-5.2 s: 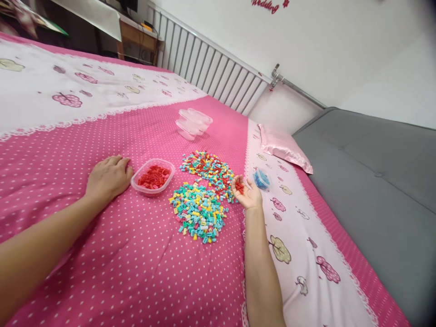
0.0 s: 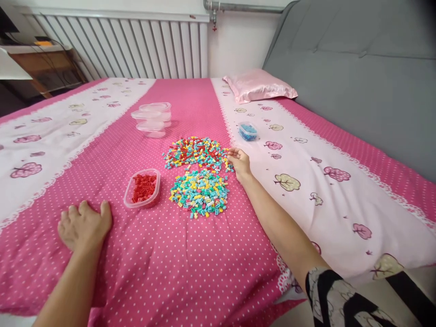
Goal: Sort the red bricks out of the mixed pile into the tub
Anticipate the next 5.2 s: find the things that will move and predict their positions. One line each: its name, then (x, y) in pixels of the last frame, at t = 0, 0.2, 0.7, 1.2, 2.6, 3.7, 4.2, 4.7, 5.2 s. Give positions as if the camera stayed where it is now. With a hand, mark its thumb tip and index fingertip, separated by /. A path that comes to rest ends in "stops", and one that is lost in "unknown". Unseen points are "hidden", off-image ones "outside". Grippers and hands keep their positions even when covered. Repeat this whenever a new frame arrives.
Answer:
right hand: (228, 156)/(230, 150) (228, 157)/(229, 150) (229, 153)/(224, 153) (214, 170)/(208, 166) (212, 169)/(214, 168) (212, 171)/(207, 170) (214, 171)/(212, 170) (219, 157)/(221, 158) (229, 154)/(229, 152)

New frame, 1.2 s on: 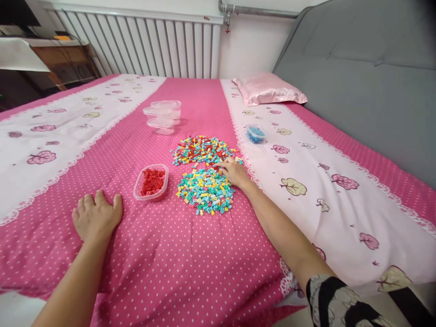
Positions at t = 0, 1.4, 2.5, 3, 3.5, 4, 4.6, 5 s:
right hand: (221, 169)/(215, 165) (219, 169)/(220, 167) (219, 170)/(213, 169) (220, 170)/(218, 169) (227, 156)/(228, 157) (237, 154)/(237, 152) (222, 164)/(220, 161) (221, 168)/(220, 166)

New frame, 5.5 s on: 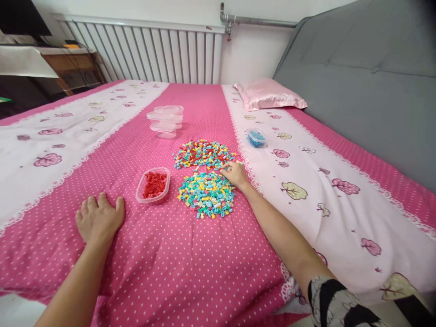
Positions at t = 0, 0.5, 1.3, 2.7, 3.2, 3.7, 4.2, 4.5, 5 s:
right hand: (222, 171)/(222, 170) (234, 158)/(236, 157) (231, 159)/(228, 159) (230, 168)/(229, 168) (239, 154)/(240, 156) (234, 159)/(229, 159) (230, 164)/(226, 162) (228, 169)/(224, 163) (227, 171)/(223, 167)

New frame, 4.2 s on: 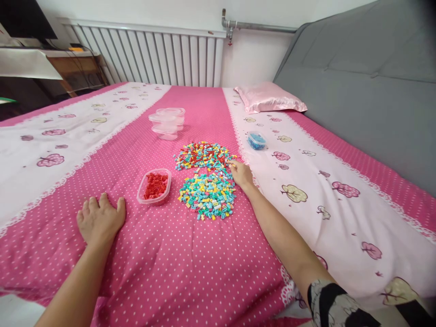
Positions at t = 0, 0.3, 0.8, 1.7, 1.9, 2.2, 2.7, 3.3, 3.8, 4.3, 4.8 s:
right hand: (230, 166)/(227, 164) (229, 171)/(225, 165) (228, 173)/(224, 169) (225, 168)/(224, 168) (228, 161)/(227, 159) (239, 155)/(237, 153) (227, 166)/(225, 164) (225, 174)/(223, 172) (237, 160)/(238, 161) unknown

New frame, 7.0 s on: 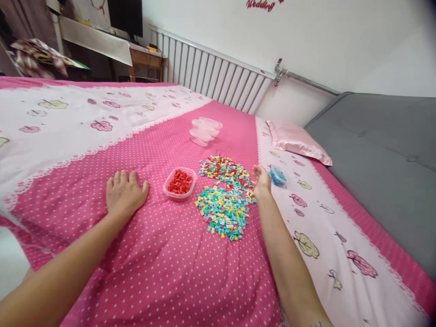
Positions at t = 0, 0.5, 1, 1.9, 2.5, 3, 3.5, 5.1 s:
left hand: (147, 181)/(134, 172) (153, 170)/(135, 158) (148, 171)/(134, 161) stops

